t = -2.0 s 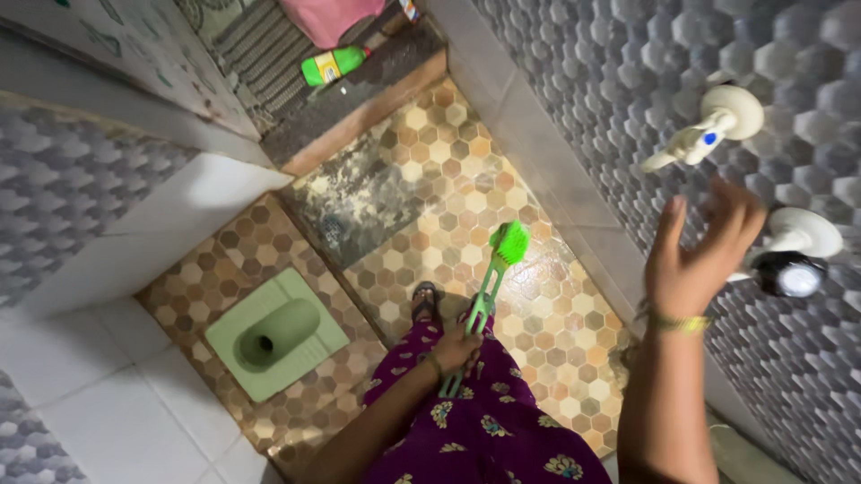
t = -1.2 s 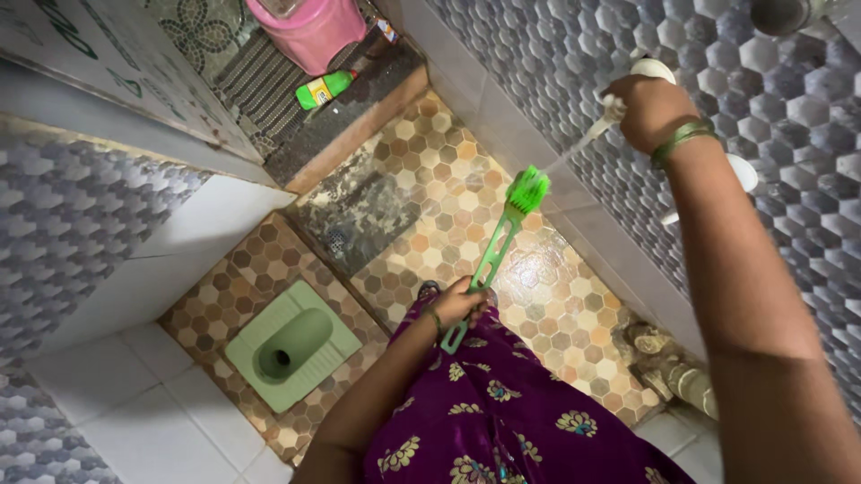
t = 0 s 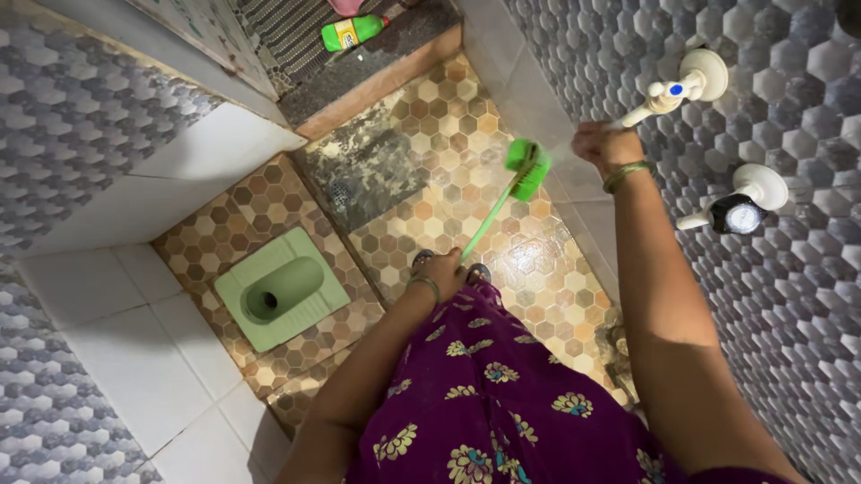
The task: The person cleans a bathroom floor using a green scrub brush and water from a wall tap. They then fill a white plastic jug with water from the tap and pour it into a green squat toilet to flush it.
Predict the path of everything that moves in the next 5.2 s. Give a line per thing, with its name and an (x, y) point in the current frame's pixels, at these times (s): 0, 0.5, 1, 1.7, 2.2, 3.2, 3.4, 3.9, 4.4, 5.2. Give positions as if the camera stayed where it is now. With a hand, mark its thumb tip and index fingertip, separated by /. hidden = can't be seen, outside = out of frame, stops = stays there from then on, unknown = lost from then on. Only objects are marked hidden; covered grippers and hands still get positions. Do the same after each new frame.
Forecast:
green scrub brush: (495, 212) (497, 203) (497, 204) (495, 213) (506, 205) (371, 265) (352, 267) (300, 244) (298, 209) (306, 127)
left hand: (462, 270)/(458, 258) (439, 256)/(445, 239) (452, 262)/(450, 251) (472, 250)/(474, 255) (491, 238)/(494, 242) (369, 298)/(375, 299) (346, 300)/(354, 304) (287, 272)/(293, 278) (285, 234)/(293, 239) (308, 152)/(306, 156)
right hand: (591, 132)/(579, 129) (606, 122)/(594, 123) (589, 131)/(587, 119) (616, 97)/(598, 95) (614, 114)/(591, 123) (627, 106)/(603, 104) (626, 115)/(599, 122) (623, 129)/(613, 124) (628, 144)/(614, 139) (623, 157)/(605, 153)

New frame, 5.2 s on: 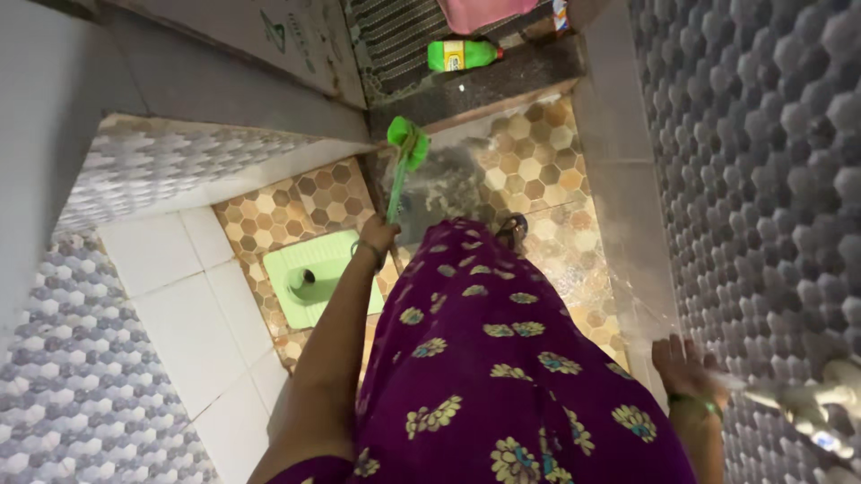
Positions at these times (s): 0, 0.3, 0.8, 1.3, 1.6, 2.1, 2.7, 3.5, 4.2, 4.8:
green scrub brush: (398, 181) (395, 151) (386, 121) (404, 120) (450, 103) (518, 73) (494, 66) stops
left hand: (399, 227)/(394, 225) (400, 189)/(387, 188) (391, 151)/(384, 156) (412, 136)/(412, 144) (430, 139)/(430, 134) (483, 85)/(485, 81) (476, 177)/(478, 169) (496, 259)/(498, 266) (519, 237)/(527, 240) (707, 333)/(705, 347)
right hand: (719, 358)/(700, 337) (715, 365)/(696, 343) (701, 342)/(682, 321) (704, 345)/(683, 323) (709, 357)/(695, 332) (715, 351)/(696, 332) (707, 368)/(692, 346) (742, 415)/(753, 392) (711, 378)/(713, 372) (715, 358)/(719, 357)

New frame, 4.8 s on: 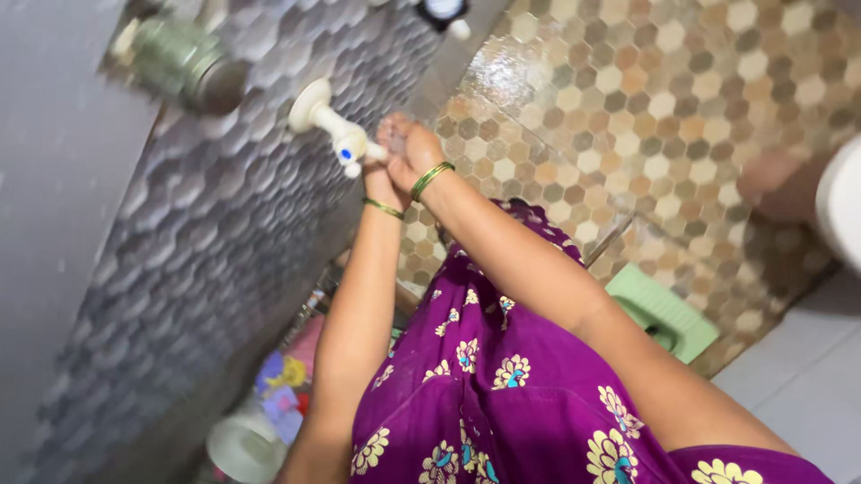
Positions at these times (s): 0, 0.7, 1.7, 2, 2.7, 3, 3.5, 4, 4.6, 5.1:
white plastic jug: hidden hidden hidden hidden hidden hidden hidden outside (420, 162) (420, 160)
left hand: (383, 140)/(397, 122) (382, 123)/(404, 113) (392, 206)/(384, 186) (360, 179)/(326, 155) (354, 143)/(352, 124) (334, 145)/(343, 128) (332, 146)/(335, 139) (341, 154)/(339, 134) (361, 150)/(345, 119) (359, 128)/(342, 151)
right hand: (394, 119)/(391, 121) (439, 129)/(434, 119) (509, 73)/(506, 57) (428, 137)/(418, 138) (407, 121)/(400, 122) outside outside (671, 68)/(672, 60) (453, 196)/(446, 194) (454, 191)/(443, 192)

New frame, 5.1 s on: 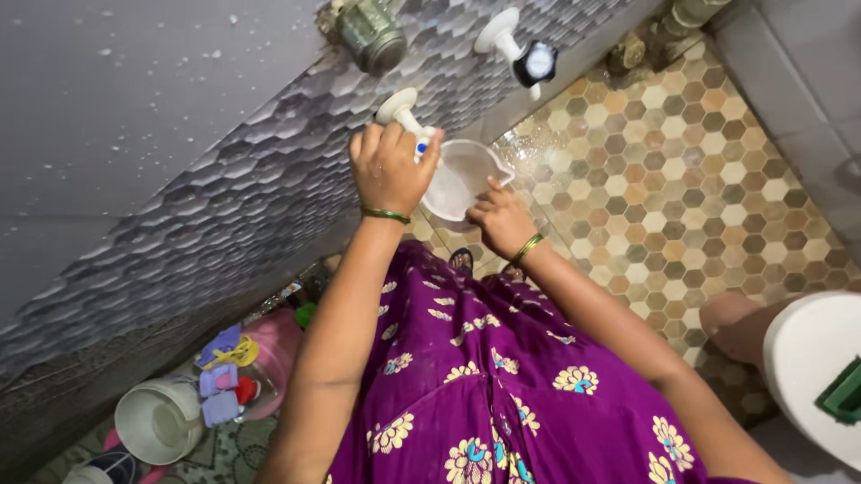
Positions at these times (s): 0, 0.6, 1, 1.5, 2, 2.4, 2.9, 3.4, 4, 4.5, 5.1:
white plastic jug: (461, 183) (468, 186) (469, 188) (469, 191) (468, 196) (468, 199) (471, 201) (476, 197) (471, 193) (471, 190) (463, 184)
left hand: (438, 133)/(413, 148) (406, 149)/(406, 159) (434, 121)/(439, 112) (442, 150)/(417, 133) (438, 158)/(426, 130) (423, 165)/(442, 135) (417, 151)/(430, 135) (429, 114)/(432, 145) (402, 143)/(420, 130) (422, 154)/(425, 136) (426, 155)/(425, 134)
right hand: (481, 218)/(471, 216) (492, 223)/(481, 219) (486, 226)/(477, 226) (472, 232)/(464, 226) (460, 235)/(455, 229) (462, 237)/(457, 230) (469, 239)/(463, 233) (470, 235)/(465, 230) (471, 231)/(462, 225) (469, 231)/(463, 221) (459, 225)/(454, 212)

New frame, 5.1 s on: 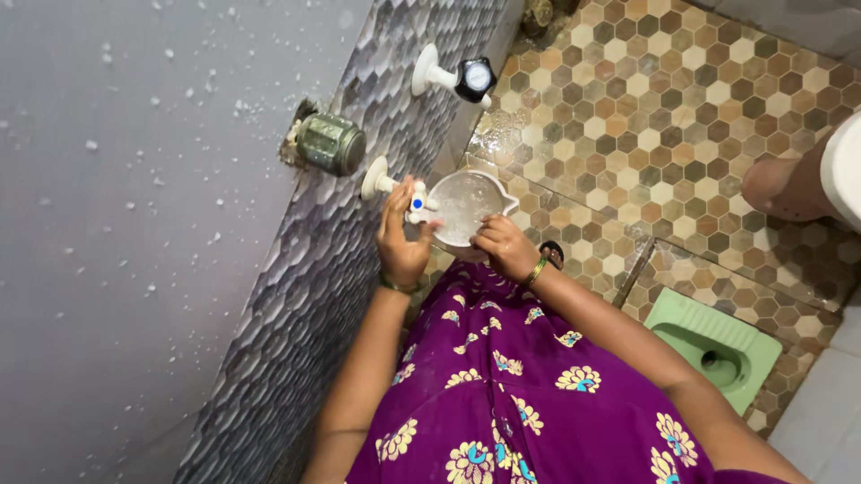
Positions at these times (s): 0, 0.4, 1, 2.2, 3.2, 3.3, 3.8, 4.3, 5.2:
white plastic jug: (465, 210) (461, 214) (473, 236) (444, 204) (451, 211) (451, 210) (456, 218) (460, 216) (452, 220)
left hand: (422, 207)/(412, 190) (405, 201)/(418, 189) (402, 205)/(417, 198) (434, 190)/(413, 190) (420, 180)/(407, 190) (411, 178)/(416, 194) (419, 182)/(423, 162) (395, 189)/(411, 180) (398, 191)/(410, 189)
right hand: (482, 247)/(471, 239) (474, 251)/(467, 244) (488, 215)/(487, 209) (448, 249)/(432, 240) (459, 251)/(452, 250) (461, 253)/(453, 250) (469, 261)/(463, 259) (470, 259)/(465, 258) (461, 262)/(459, 259)

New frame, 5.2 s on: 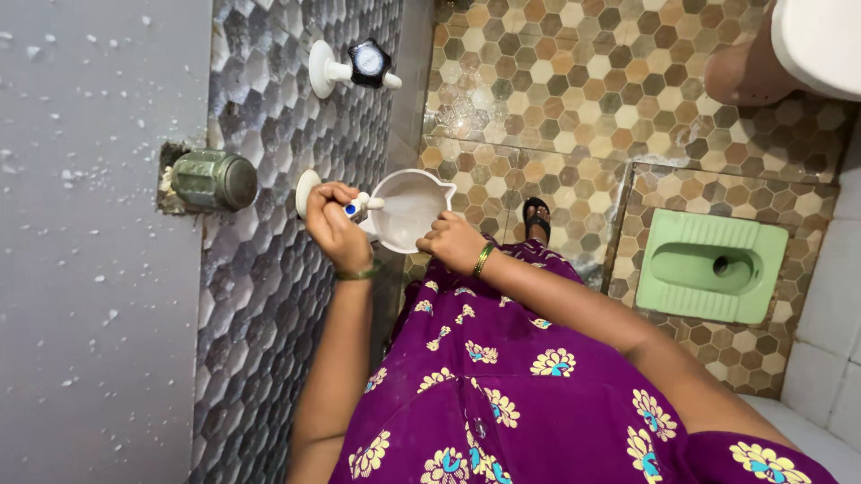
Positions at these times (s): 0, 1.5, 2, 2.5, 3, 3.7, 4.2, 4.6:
white plastic jug: (409, 211) (412, 223) (417, 217) (429, 202) (421, 193) (419, 196) (416, 196) (413, 200)
left hand: (334, 201)/(346, 195) (372, 183)/(378, 174) (371, 181)/(376, 170) (386, 192)/(362, 187) (385, 191)/(377, 201) (334, 197)/(351, 188) (361, 213)/(338, 197) (338, 206)/(348, 192)
right hand: (430, 249)/(428, 248) (431, 259)/(432, 257) (437, 252)/(430, 248) (447, 236)/(444, 235) (440, 227)/(438, 225) (439, 233)/(439, 230) stops

